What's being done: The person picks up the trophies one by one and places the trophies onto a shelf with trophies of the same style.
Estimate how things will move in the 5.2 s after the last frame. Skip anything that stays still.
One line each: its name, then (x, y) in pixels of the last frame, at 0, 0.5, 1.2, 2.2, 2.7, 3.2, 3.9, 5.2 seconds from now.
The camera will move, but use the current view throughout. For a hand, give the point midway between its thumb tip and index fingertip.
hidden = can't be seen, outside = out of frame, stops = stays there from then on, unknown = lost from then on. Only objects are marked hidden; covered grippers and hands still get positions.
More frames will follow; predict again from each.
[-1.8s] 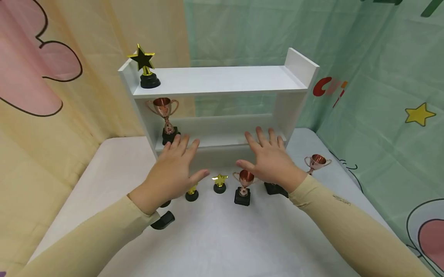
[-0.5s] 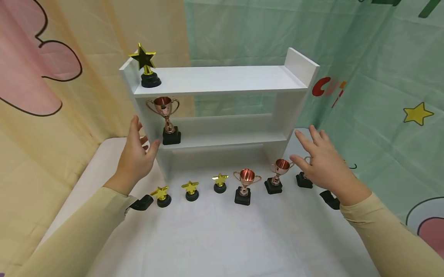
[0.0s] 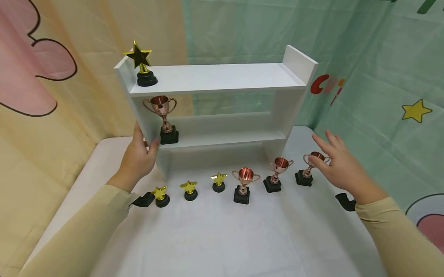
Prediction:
copper cup trophy with black base: (309, 169) (309, 169) (309, 169) (309, 169) (311, 169) (310, 168) (309, 167) (299, 148)
right hand: (310, 146) (320, 157) (318, 161) (313, 157) (312, 158) (312, 158) (315, 156) (317, 137)

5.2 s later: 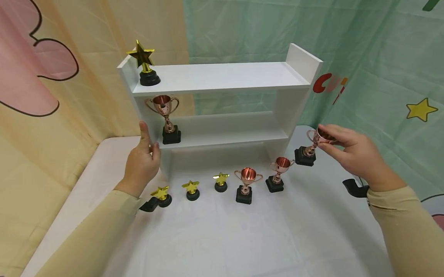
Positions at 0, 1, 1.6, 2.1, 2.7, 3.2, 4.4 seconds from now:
copper cup trophy with black base: (312, 148) (272, 134) (249, 132) (238, 129) (225, 126) (214, 125) (202, 123)
right hand: (320, 137) (275, 124) (248, 120) (236, 116) (221, 113) (207, 112) (191, 107)

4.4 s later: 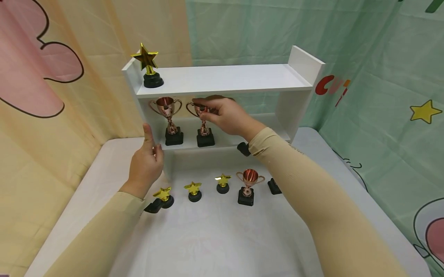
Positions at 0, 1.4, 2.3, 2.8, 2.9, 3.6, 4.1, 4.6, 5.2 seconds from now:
right hand: (193, 108) (188, 107) (191, 106) (191, 106) (191, 106) (193, 106) (203, 107) (219, 109) (246, 126)

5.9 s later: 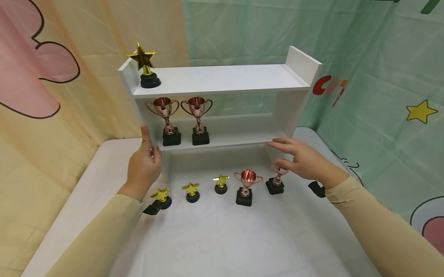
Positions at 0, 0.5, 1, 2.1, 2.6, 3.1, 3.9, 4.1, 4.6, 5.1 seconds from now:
copper cup trophy with black base: (279, 178) (279, 178) (279, 178) (279, 177) (279, 177) (279, 177) (280, 176) (280, 174) (283, 166) (284, 159)
right hand: (272, 154) (277, 166) (278, 169) (278, 168) (279, 168) (279, 168) (281, 168) (282, 166) (285, 160) (285, 153)

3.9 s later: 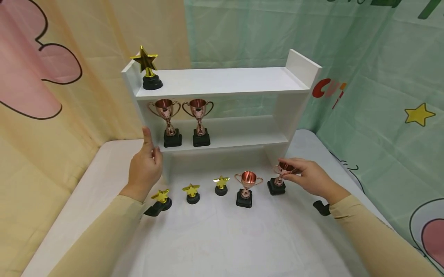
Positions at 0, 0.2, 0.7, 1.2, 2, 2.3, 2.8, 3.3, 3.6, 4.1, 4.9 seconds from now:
copper cup trophy with black base: (280, 178) (280, 176) (284, 168) (284, 161) (276, 148) (270, 144) (262, 139) (254, 134) (249, 131) (243, 128) (237, 125)
right hand: (281, 169) (283, 168) (285, 161) (285, 154) (278, 140) (271, 135) (265, 127) (255, 122) (249, 118) (240, 115) (231, 110)

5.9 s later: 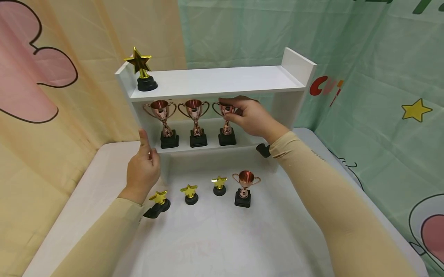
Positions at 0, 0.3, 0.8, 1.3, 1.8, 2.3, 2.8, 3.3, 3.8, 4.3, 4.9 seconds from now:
right hand: (219, 108) (219, 108) (218, 107) (218, 107) (218, 107) (219, 106) (224, 105) (247, 122) (243, 172) (240, 182) (240, 184)

